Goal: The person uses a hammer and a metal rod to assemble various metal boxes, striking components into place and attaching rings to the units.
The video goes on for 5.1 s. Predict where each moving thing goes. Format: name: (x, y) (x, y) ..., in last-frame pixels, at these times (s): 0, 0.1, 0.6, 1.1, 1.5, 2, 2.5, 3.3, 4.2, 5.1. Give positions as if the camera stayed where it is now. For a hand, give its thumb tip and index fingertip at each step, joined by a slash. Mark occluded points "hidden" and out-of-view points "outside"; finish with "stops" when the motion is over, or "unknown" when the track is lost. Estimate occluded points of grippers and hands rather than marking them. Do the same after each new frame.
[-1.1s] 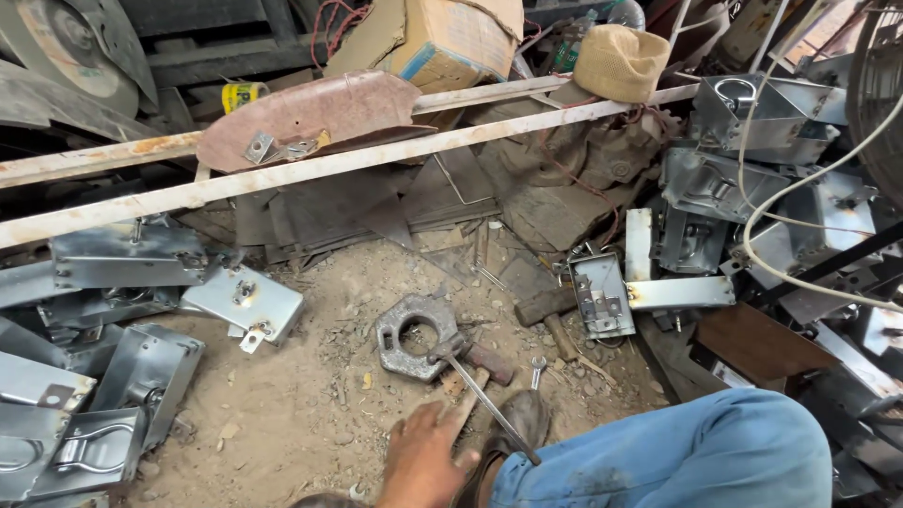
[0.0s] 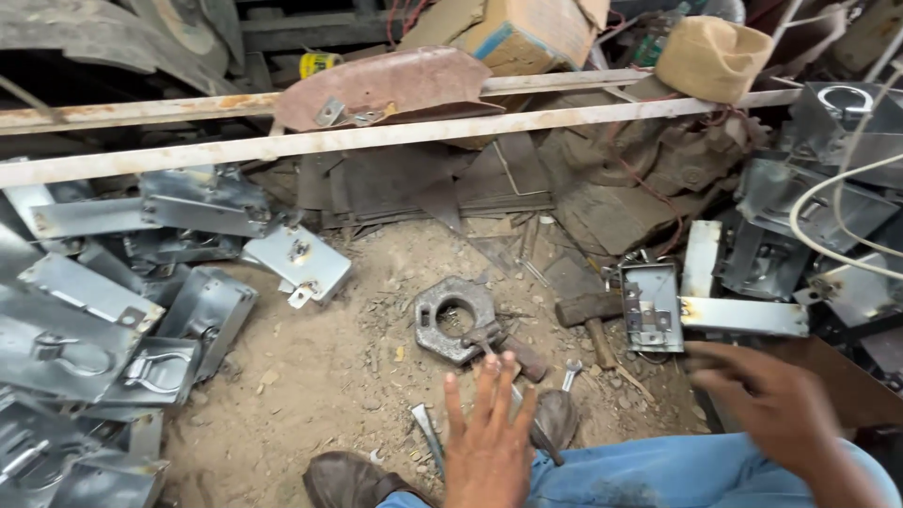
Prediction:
left hand: (529, 448)/(529, 385) (525, 436)/(528, 386) (554, 440)/(545, 399) (434, 398)/(416, 363) (427, 393)/(410, 360) (428, 393)/(411, 362) (441, 394)/(427, 360) (457, 392)/(446, 367) (455, 394)/(444, 365) (458, 396)/(448, 372)
right hand: (701, 378)/(702, 353) (611, 376)/(596, 346) (546, 378)/(535, 356) (522, 400)/(511, 373) (522, 403)/(510, 376) (521, 379)/(515, 359) (476, 408)/(482, 392) (476, 400)/(481, 395) (468, 409)/(485, 389) (476, 405)/(494, 393)

